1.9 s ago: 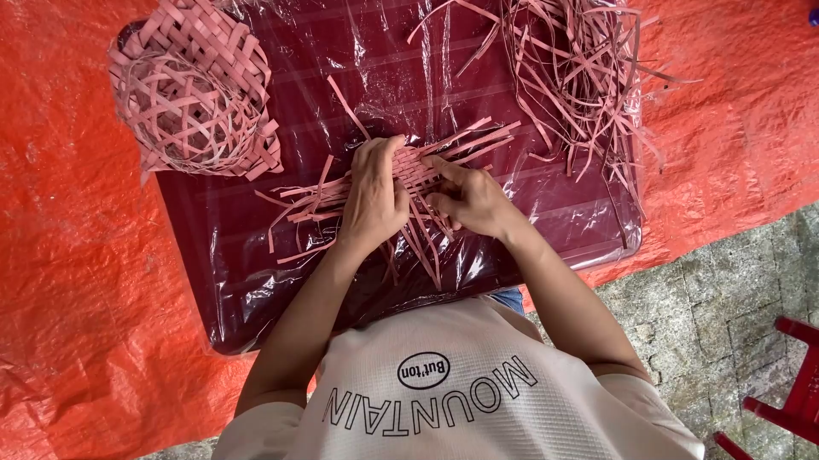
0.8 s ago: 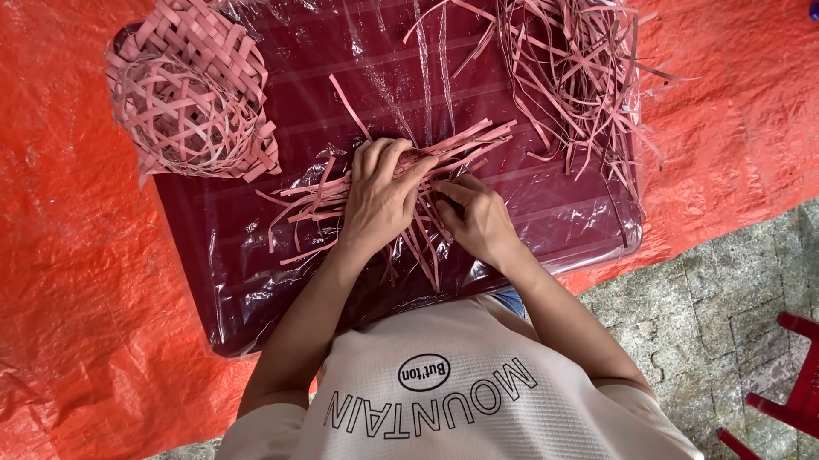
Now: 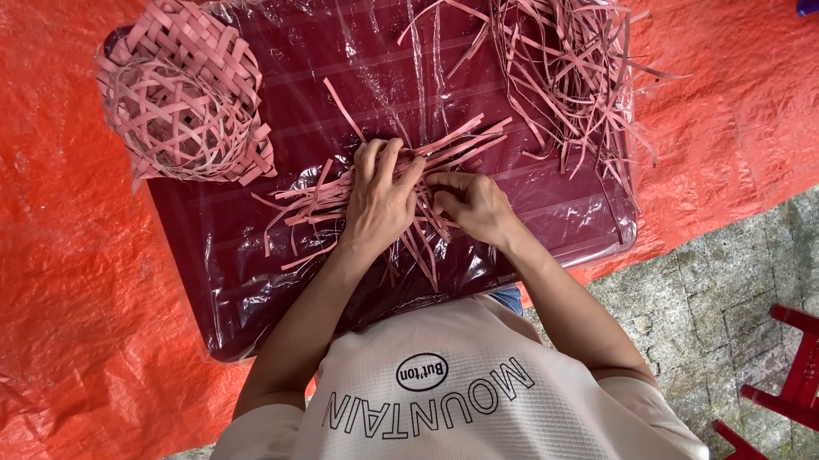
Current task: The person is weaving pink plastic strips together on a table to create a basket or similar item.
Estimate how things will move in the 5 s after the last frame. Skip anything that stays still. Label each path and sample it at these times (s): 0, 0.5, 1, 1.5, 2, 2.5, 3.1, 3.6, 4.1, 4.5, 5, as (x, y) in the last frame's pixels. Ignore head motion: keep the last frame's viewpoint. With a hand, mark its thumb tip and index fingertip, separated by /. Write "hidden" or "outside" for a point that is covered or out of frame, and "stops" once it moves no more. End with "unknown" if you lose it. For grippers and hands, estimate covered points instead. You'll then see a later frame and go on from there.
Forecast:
left hand: (404, 186)/(419, 167) (430, 195)/(420, 164) (434, 200)/(420, 168) (438, 206)/(428, 171) (439, 209)/(430, 175) (437, 209)/(430, 175) (406, 174)/(396, 144) (350, 197)/(351, 166) (344, 230)/(350, 174) (342, 224)/(349, 174) (344, 222)/(349, 171)
right hand: (437, 202)/(424, 186) (443, 199)/(431, 186) (449, 193)/(438, 170) (454, 193)/(445, 170) (445, 188)/(445, 179) (449, 175)/(451, 178) (444, 172)/(443, 167) (447, 178)/(445, 168) (438, 180)/(437, 166) (441, 205)/(437, 167) (443, 207)/(433, 165)

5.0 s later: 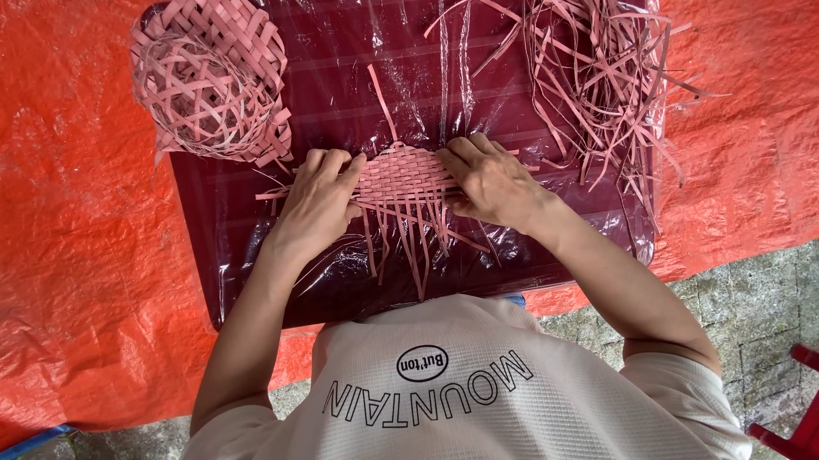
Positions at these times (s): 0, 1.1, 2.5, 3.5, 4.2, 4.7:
left hand: (353, 213)/(362, 163) (397, 211)/(413, 209) (397, 209)/(424, 210) (394, 181)/(401, 182) (405, 184)/(397, 176) (400, 186)/(395, 174)
right hand: (453, 207)/(447, 163) (459, 203)/(458, 164) (452, 206)/(437, 173) (450, 211)/(441, 184) (447, 209)/(442, 195) (446, 208)/(439, 186)

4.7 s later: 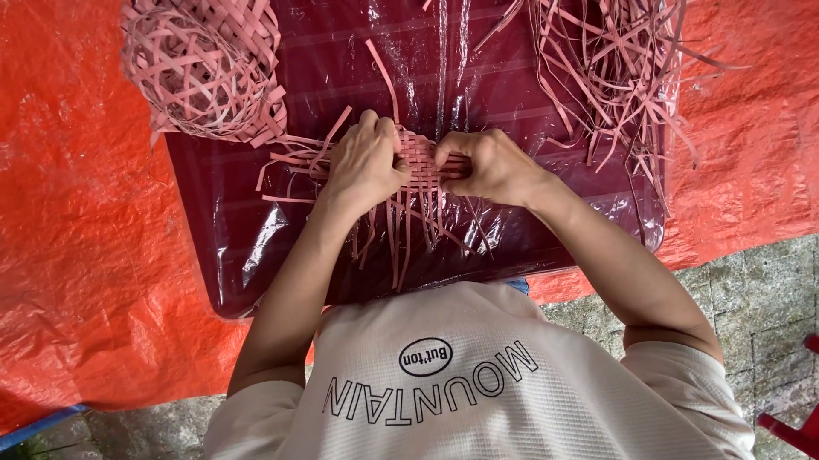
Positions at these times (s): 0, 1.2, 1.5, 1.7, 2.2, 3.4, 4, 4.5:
left hand: (397, 167)/(392, 154) (413, 182)/(400, 152) (410, 179)/(396, 149) (422, 184)/(401, 152) (431, 185)/(406, 154) (414, 171)/(397, 143) (423, 192)/(417, 182) (430, 200)/(435, 202)

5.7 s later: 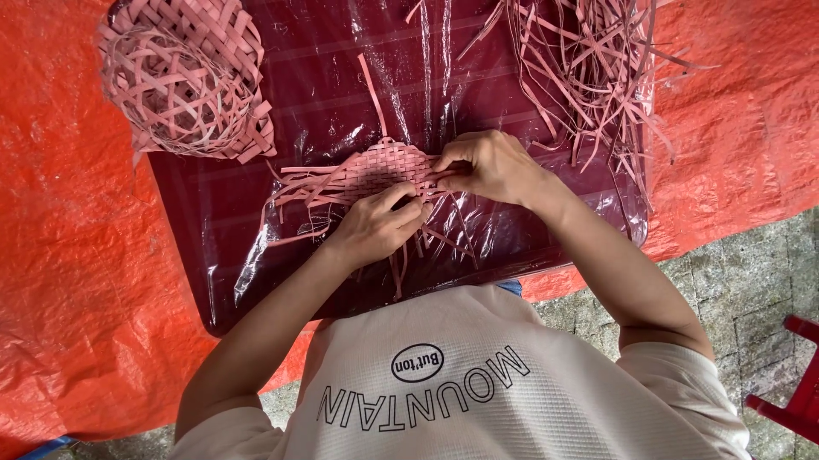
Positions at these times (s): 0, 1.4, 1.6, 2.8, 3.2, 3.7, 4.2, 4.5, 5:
left hand: (420, 212)/(416, 213) (423, 214)/(421, 215) (428, 215)/(423, 211) (426, 213)/(424, 211) (407, 203)/(416, 198) (329, 225)/(333, 180) (338, 207)/(329, 199) (341, 206)/(330, 213) (341, 209)/(338, 209)
right hand: (437, 188)/(438, 172) (436, 189)/(448, 175) (441, 195)/(438, 171) (447, 192)/(445, 172) (438, 187)/(450, 179) (461, 180)/(462, 170) (446, 191)/(445, 172) (456, 185)/(450, 174) (434, 251)/(433, 166)

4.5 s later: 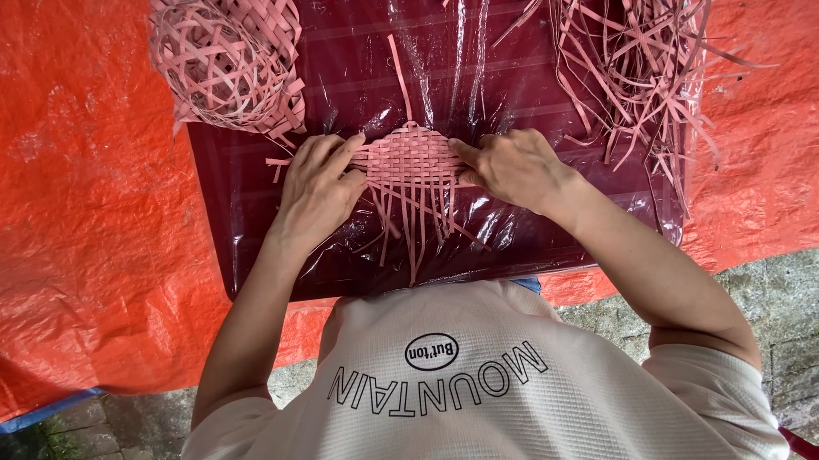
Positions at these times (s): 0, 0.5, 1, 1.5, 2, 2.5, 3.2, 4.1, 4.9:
right hand: (479, 171)/(475, 160) (451, 236)/(458, 151) (453, 210)/(448, 181) (459, 222)/(464, 207) (459, 226)/(464, 204) (457, 210)/(463, 203) (461, 199)/(462, 195) (456, 196)/(455, 192) (454, 186)/(455, 183)

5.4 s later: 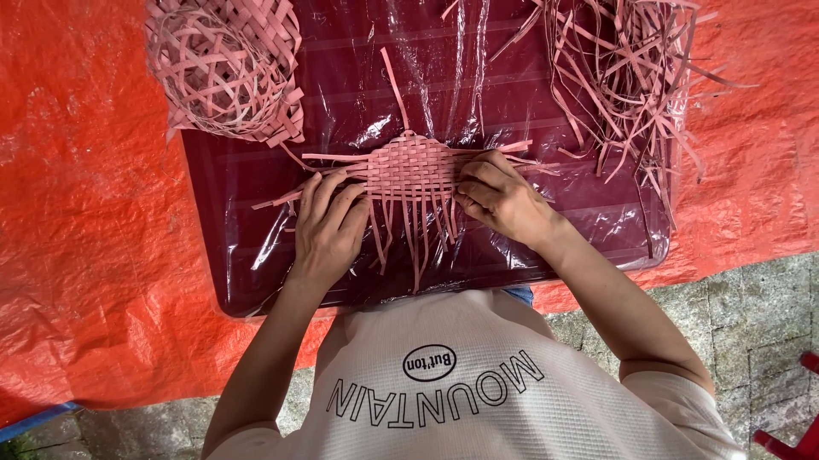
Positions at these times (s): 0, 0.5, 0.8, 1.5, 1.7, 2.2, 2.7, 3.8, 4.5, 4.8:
left hand: (367, 203)/(369, 201) (365, 205)/(369, 203) (367, 204)/(369, 202) (369, 203)/(371, 202) (368, 205)/(371, 203) (368, 207)/(372, 203) (374, 210)/(371, 206) (376, 220)/(370, 210) (398, 215)/(379, 211) (396, 216)/(381, 213)
right hand: (456, 197)/(459, 193) (457, 192)/(459, 189) (455, 192)/(460, 192) (453, 196)/(458, 187) (457, 188)/(460, 188) (444, 182)/(457, 181) (444, 186)/(454, 186) (446, 190)/(452, 183) (443, 205)/(454, 188) (440, 193)/(457, 185)

